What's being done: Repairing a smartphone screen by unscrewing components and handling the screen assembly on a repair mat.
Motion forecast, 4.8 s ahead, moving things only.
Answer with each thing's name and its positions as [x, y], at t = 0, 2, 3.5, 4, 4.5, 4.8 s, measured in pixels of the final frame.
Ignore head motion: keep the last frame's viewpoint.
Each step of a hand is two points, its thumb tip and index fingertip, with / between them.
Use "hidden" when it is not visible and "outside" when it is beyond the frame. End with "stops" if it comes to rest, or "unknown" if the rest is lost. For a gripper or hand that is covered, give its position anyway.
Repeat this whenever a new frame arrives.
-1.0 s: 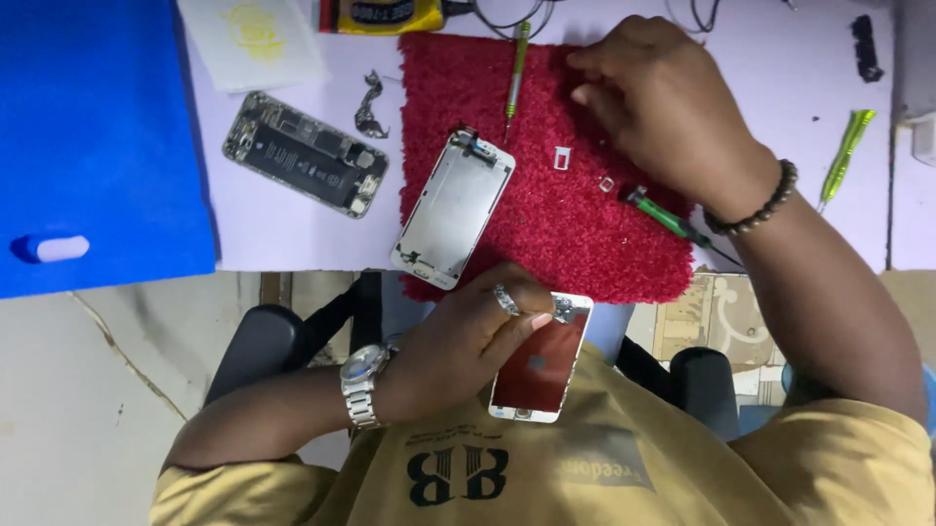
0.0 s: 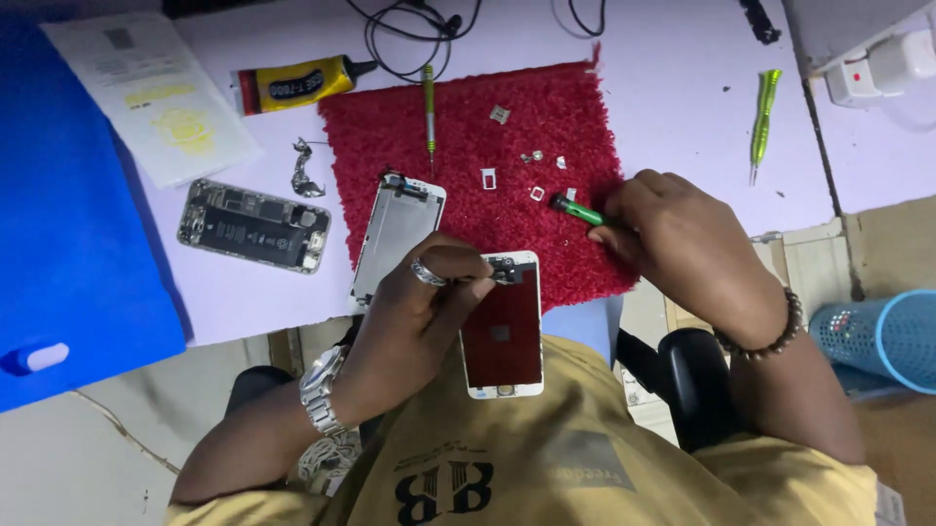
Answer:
green screwdriver with black cap: [597, 219] [550, 223] stops
thin metal needle: hidden hidden [561, 286] [560, 283] [552, 309] [553, 303]
left hand: [480, 284]/[484, 275] [463, 280]/[469, 266] [476, 310]/[488, 308] [469, 311]/[483, 311] [469, 322]/[495, 331] [499, 318]/[513, 311]
right hand: [599, 235]/[615, 222] [611, 35]/[608, 66] [588, 279]/[577, 276] [588, 273]/[580, 273] [603, 316]/[573, 298] [577, 311]/[573, 300]

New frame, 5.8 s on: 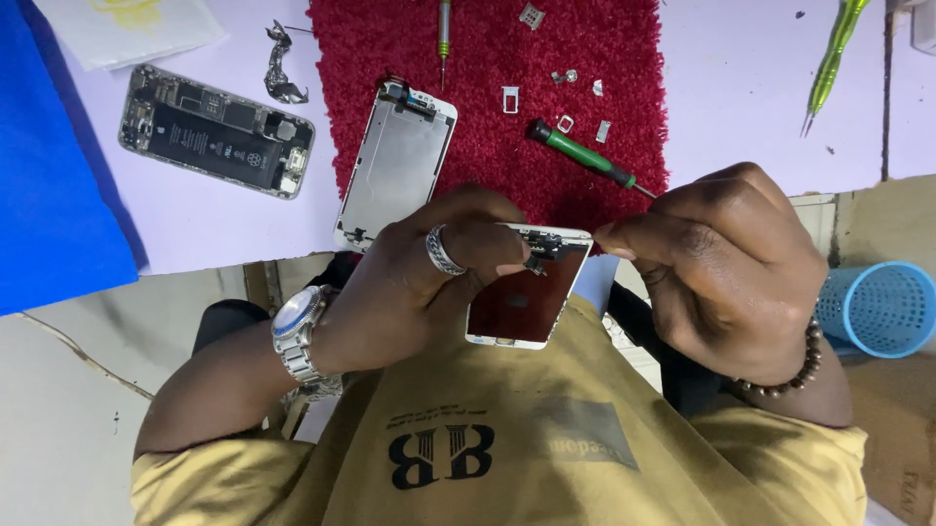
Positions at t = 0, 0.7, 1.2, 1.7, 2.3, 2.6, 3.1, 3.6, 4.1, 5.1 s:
white phone screen with red backing film: [526, 286] [526, 275] [548, 279] [552, 287] [551, 285] [551, 285] [548, 275] [548, 284] stops
thin metal needle: [586, 240] [586, 239] [594, 275] [593, 283] [592, 281] [592, 281] [587, 272] [588, 282] stops
left hand: [498, 261]/[513, 253] [466, 270]/[523, 260] [521, 304]/[525, 279] [513, 297]/[530, 309] [523, 305]/[528, 284] [517, 303]/[529, 281] [523, 295]/[522, 283] [524, 304]/[532, 280] [520, 310]/[532, 284] [522, 291]/[533, 294]
right hand: [653, 223]/[609, 234] [665, 239]/[610, 226] [639, 297]/[616, 271] [676, 285]/[618, 275] [673, 288]/[617, 273] [682, 291]/[615, 275] [657, 285]/[613, 265] [679, 294]/[613, 274] [689, 260]/[610, 272] [670, 234]/[609, 268]

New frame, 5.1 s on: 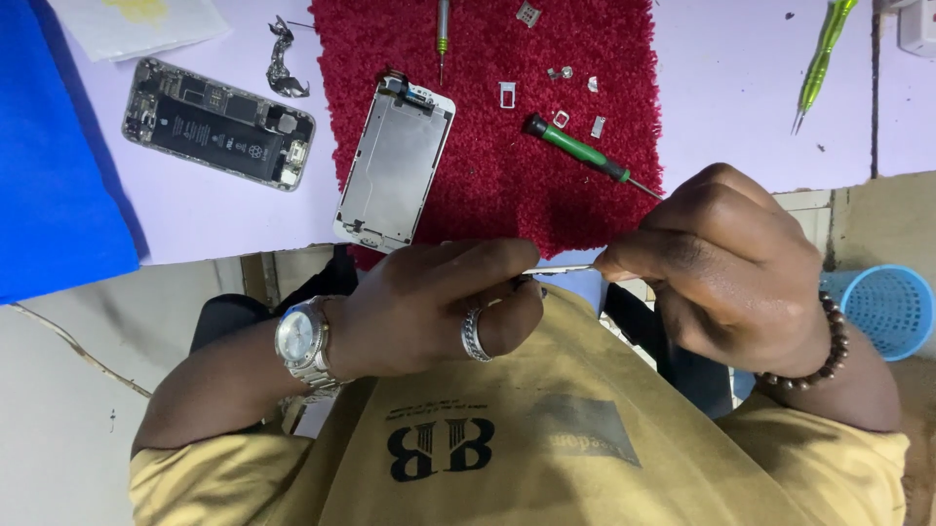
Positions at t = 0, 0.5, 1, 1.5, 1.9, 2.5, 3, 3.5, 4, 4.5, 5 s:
white phone screen with red backing film: [550, 272] [543, 256] [539, 258] [542, 255] [530, 248] [523, 252] [530, 255] stops
thin metal needle: [585, 267] [579, 258] [575, 254] [574, 250] [579, 242] [550, 248] [554, 250] [560, 254] [566, 259] [564, 264] [558, 259]
left hand: [518, 279]/[529, 281] [521, 276]/[520, 257] [527, 276]/[521, 263] [519, 268]/[519, 257] [500, 257]/[512, 234] [505, 262]/[512, 247] [507, 269]/[515, 250] [514, 282]/[515, 261] [512, 279]/[514, 249] stops
right hand: [661, 220]/[603, 255] [622, 276]/[602, 257] [631, 248]/[598, 237] [650, 207]/[588, 230] [667, 240]/[608, 227] [615, 261]/[579, 237] [628, 230]/[569, 214] [622, 216]/[574, 227] [654, 254]/[576, 226] [622, 266]/[594, 239] [619, 255]/[587, 236]

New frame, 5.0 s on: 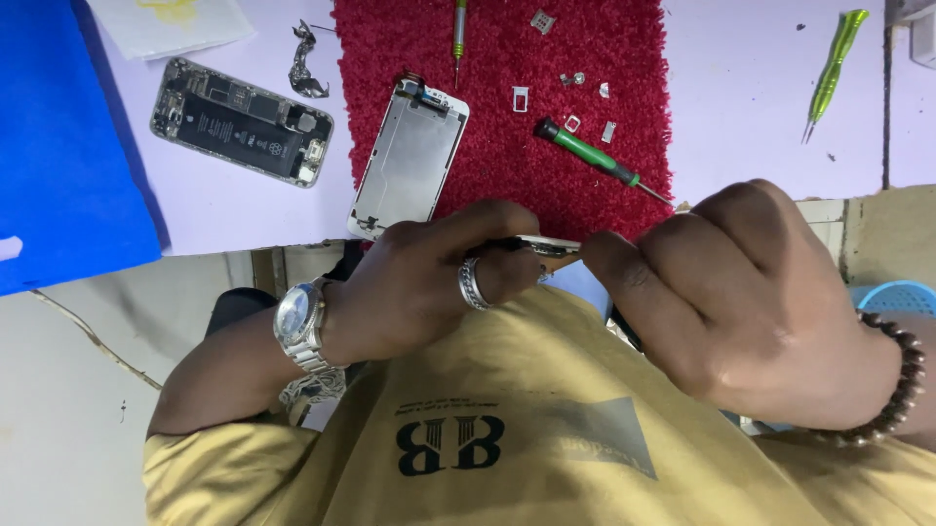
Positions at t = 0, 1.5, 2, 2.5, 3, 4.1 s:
thin metal needle: [573, 251] [580, 264] [593, 269] [579, 269] [576, 270] [580, 259]
left hand: [524, 267]/[529, 249] [519, 287]/[526, 269] [526, 287]/[531, 257] [528, 284]/[532, 268] [528, 289]/[532, 272] [522, 280]/[527, 245]
right hand: [634, 248]/[603, 230] [682, 262]/[604, 251] [690, 279]/[627, 254] [634, 279]/[602, 250] [671, 266]/[591, 252] [654, 240]/[598, 247]

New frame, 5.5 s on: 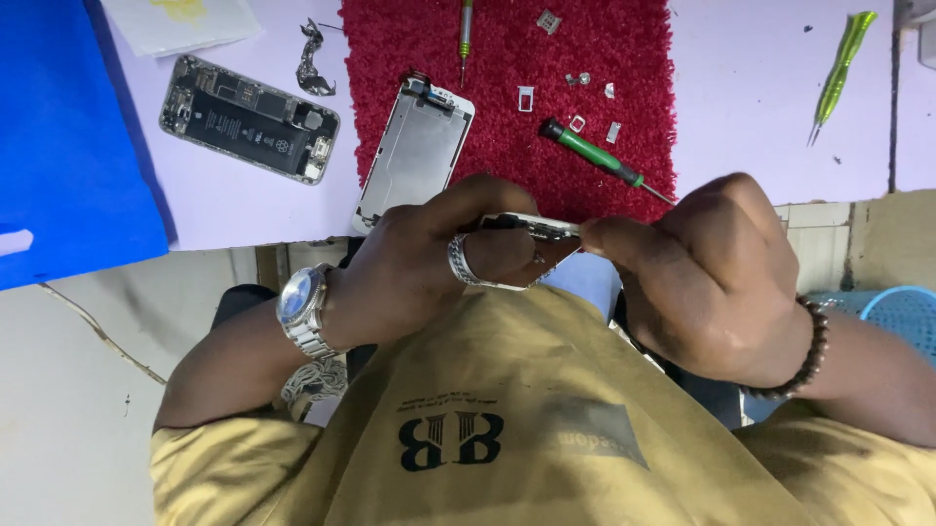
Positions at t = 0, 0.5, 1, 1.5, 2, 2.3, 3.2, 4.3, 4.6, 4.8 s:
white phone screen with red backing film: [529, 251] [549, 247] [547, 249] [546, 259] [545, 256] [536, 241] [532, 221] [524, 209] stops
thin metal needle: [575, 237] [588, 246] [579, 248] [576, 259] [574, 256] [560, 241] [572, 219] [554, 200] [552, 205] [545, 201]
left hand: [520, 245]/[527, 213] [499, 264]/[525, 214] [503, 262]/[517, 246] [509, 268]/[528, 237] [501, 253]/[530, 232] [482, 244]/[491, 239] [488, 232]/[495, 224] [492, 226]/[522, 189] [502, 222]/[524, 189] [490, 220]/[505, 174]
right hand: [642, 227]/[592, 221] [675, 232]/[610, 237] [651, 228]/[603, 239] [637, 271]/[608, 250] [627, 277]/[606, 248] [614, 257]/[589, 235] [647, 238]/[598, 216] [621, 212]/[581, 203] [619, 206]/[575, 208] [602, 205]/[569, 205]

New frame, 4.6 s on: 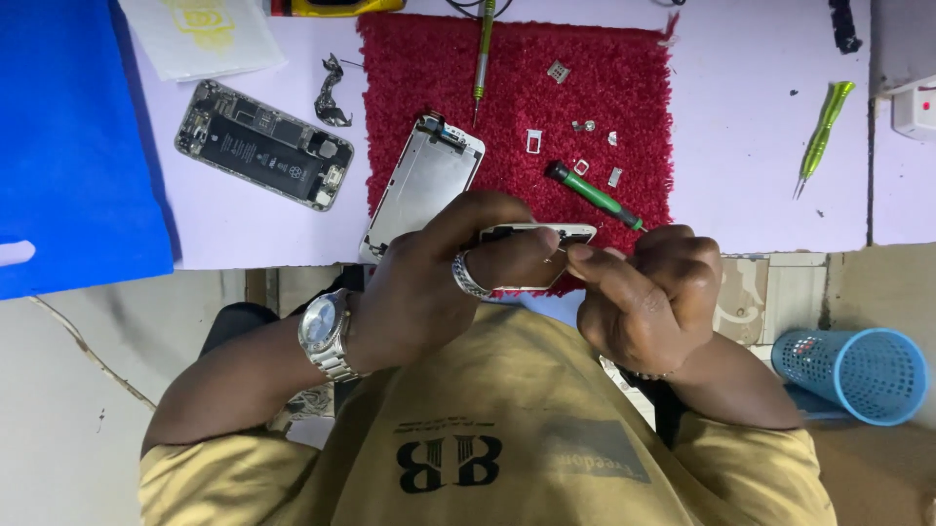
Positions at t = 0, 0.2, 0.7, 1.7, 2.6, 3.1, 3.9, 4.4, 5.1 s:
white phone screen with red backing film: [532, 254] [528, 252] [529, 251] [533, 254] [506, 257] [518, 275] [538, 281] [523, 284] [516, 288]
thin metal needle: [562, 248] [556, 244] [578, 229] [561, 240] [605, 137] [582, 144] [594, 149] stops
left hand: [513, 262]/[536, 232] [500, 258]/[517, 215] [484, 237]/[518, 228] [529, 266]/[528, 220] [498, 174]/[497, 161] [520, 191]/[521, 194] [539, 249]/[547, 202] [489, 226]/[563, 247] [500, 219]/[568, 228]
right hand: [625, 253]/[584, 253] [609, 250]/[578, 249] [622, 234]/[613, 236] [622, 233]/[591, 242] [634, 132]/[632, 142] [590, 163]/[598, 166] [558, 205]/[564, 200] [567, 231]/[580, 228] [556, 252]/[567, 247]

